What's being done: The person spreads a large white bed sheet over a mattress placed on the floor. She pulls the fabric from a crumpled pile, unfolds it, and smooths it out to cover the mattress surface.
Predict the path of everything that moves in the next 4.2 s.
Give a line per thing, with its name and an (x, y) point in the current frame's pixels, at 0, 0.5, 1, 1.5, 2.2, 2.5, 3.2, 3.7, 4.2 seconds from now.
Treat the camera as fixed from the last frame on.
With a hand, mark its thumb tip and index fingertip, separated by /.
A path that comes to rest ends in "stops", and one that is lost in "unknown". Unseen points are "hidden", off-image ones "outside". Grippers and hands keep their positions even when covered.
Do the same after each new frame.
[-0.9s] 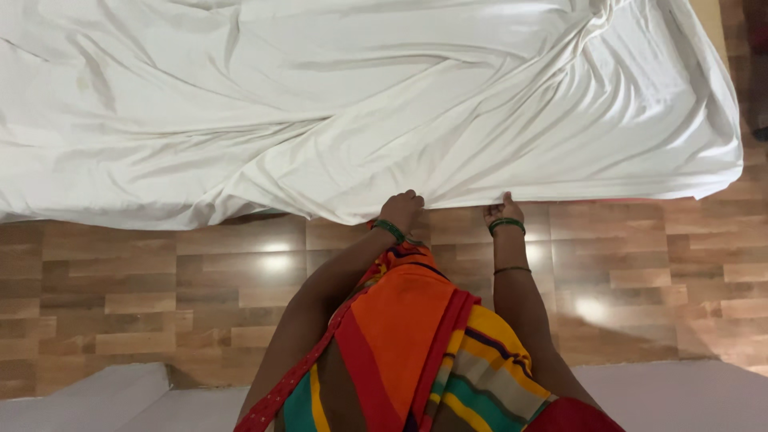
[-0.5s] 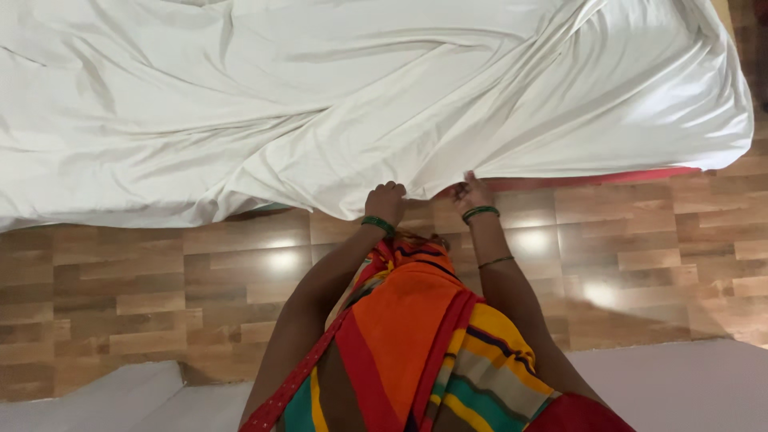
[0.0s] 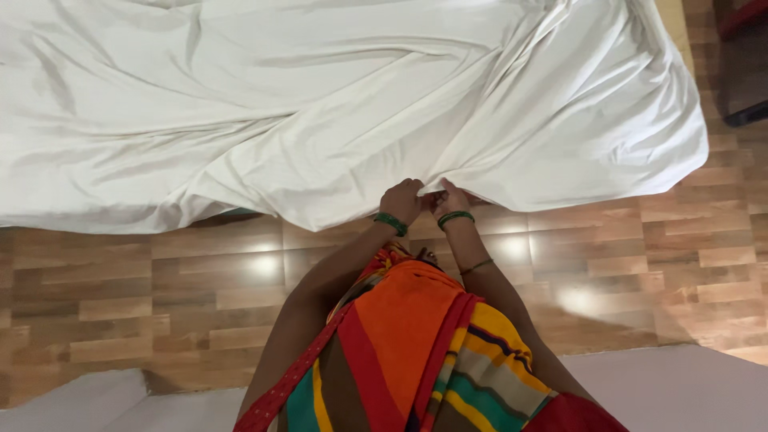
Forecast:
large white bed sheet: (336, 106) (357, 101) (376, 104) (388, 88) (399, 57) (407, 57) (454, 59) (477, 61) (484, 67)
left hand: (417, 197)/(419, 186) (432, 197)/(430, 186) (503, 195)/(495, 184) (499, 173)/(494, 164) (477, 146)/(480, 142) (515, 141)/(515, 121) (557, 152)/(560, 147) (628, 154)/(616, 148) (600, 179)/(596, 175)
right hand: (443, 178)/(442, 183) (535, 150)/(535, 154) (514, 163)/(517, 169) (549, 144)/(547, 149) (599, 116)/(594, 119) (571, 110)/(571, 121) (676, 110)/(676, 116) (645, 115)/(642, 125) (712, 128)/(699, 122)

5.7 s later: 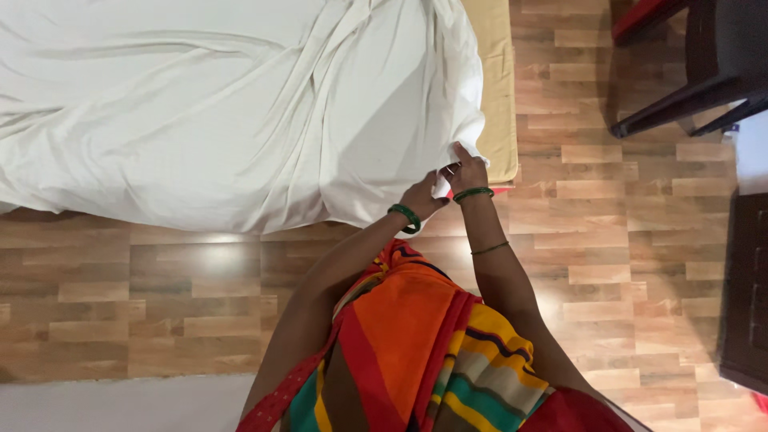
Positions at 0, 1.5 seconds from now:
large white bed sheet: (192, 106) (366, 64)
left hand: (447, 201)/(438, 178) (564, 200)/(572, 164)
right hand: (459, 146)/(453, 149) (561, 198)/(570, 166)

